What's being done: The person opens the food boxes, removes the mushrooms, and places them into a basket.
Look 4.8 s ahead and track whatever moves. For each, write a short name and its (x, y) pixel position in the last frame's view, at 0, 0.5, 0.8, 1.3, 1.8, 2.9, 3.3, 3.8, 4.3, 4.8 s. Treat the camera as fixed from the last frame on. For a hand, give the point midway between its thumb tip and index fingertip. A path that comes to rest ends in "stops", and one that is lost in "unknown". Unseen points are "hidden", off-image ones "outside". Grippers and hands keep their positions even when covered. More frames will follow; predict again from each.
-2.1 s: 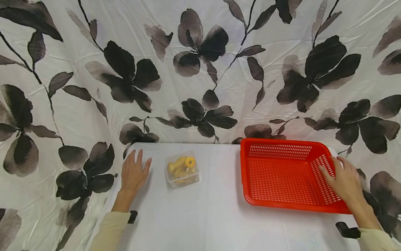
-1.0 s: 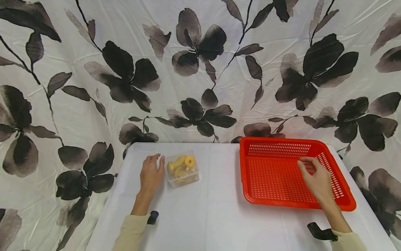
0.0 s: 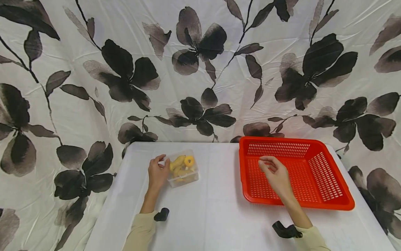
left hand: (162, 157) (164, 158) (165, 159) (167, 161) (170, 171) (171, 174) (171, 173) (169, 170) (165, 163) (165, 163)
right hand: (253, 160) (231, 161) (218, 162) (199, 172) (190, 180) (182, 179) (180, 174) (183, 165) (189, 156) (187, 148)

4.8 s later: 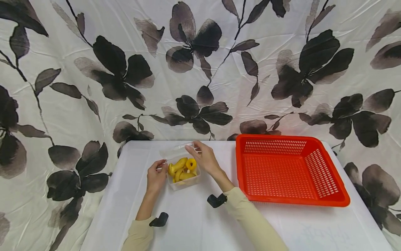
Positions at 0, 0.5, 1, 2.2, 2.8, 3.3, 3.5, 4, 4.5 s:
tan thick-stemmed mushroom: (184, 176) (184, 176) (184, 176) (184, 176) (184, 176) (185, 183) (186, 181) (192, 174) (208, 164)
right hand: (183, 147) (187, 140) (191, 143) (183, 158) (176, 178) (175, 180) (175, 175) (184, 164) (203, 153)

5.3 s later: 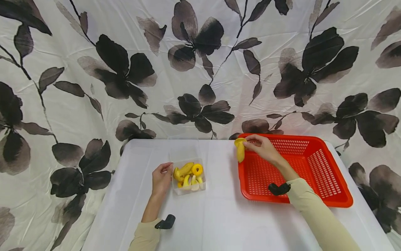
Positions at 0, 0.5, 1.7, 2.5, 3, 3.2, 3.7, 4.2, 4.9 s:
tan thick-stemmed mushroom: (240, 149) (253, 149) (251, 162) stops
right hand: (237, 142) (250, 143) (248, 155) (240, 146) (227, 146) (220, 146) (203, 150) (188, 158) (177, 170)

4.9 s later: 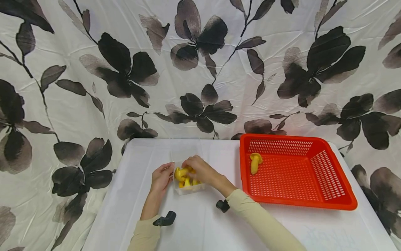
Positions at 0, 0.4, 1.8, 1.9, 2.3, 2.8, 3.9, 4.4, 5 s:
tan thick-stemmed mushroom: (182, 172) (182, 173) (206, 154) (210, 153) (225, 153) (243, 155) (257, 179) stops
right hand: (179, 170) (178, 170) (201, 153) (205, 153) (219, 152) (238, 154) (251, 176) (253, 174) (244, 158)

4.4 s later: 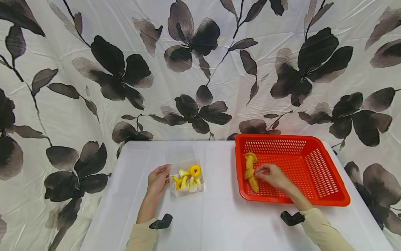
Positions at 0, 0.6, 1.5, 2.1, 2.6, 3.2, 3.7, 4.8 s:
yellow funnel-capped mushroom: (195, 171) (195, 171) (195, 171) (195, 171) (194, 170) (196, 168) (205, 161) (248, 155)
right hand: (248, 174) (239, 158) (209, 153) (187, 163) (185, 170) (188, 168) (200, 159) (245, 153)

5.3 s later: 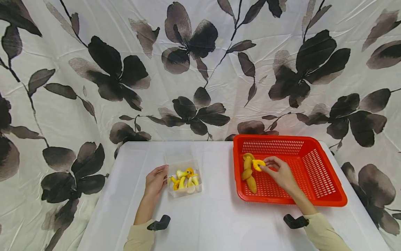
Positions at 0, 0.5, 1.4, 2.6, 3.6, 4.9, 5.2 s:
yellow funnel-capped mushroom: (258, 165) (259, 173) (263, 173) stops
right hand: (255, 163) (255, 173) (251, 166) (216, 157) (182, 165) (180, 172) (185, 169)

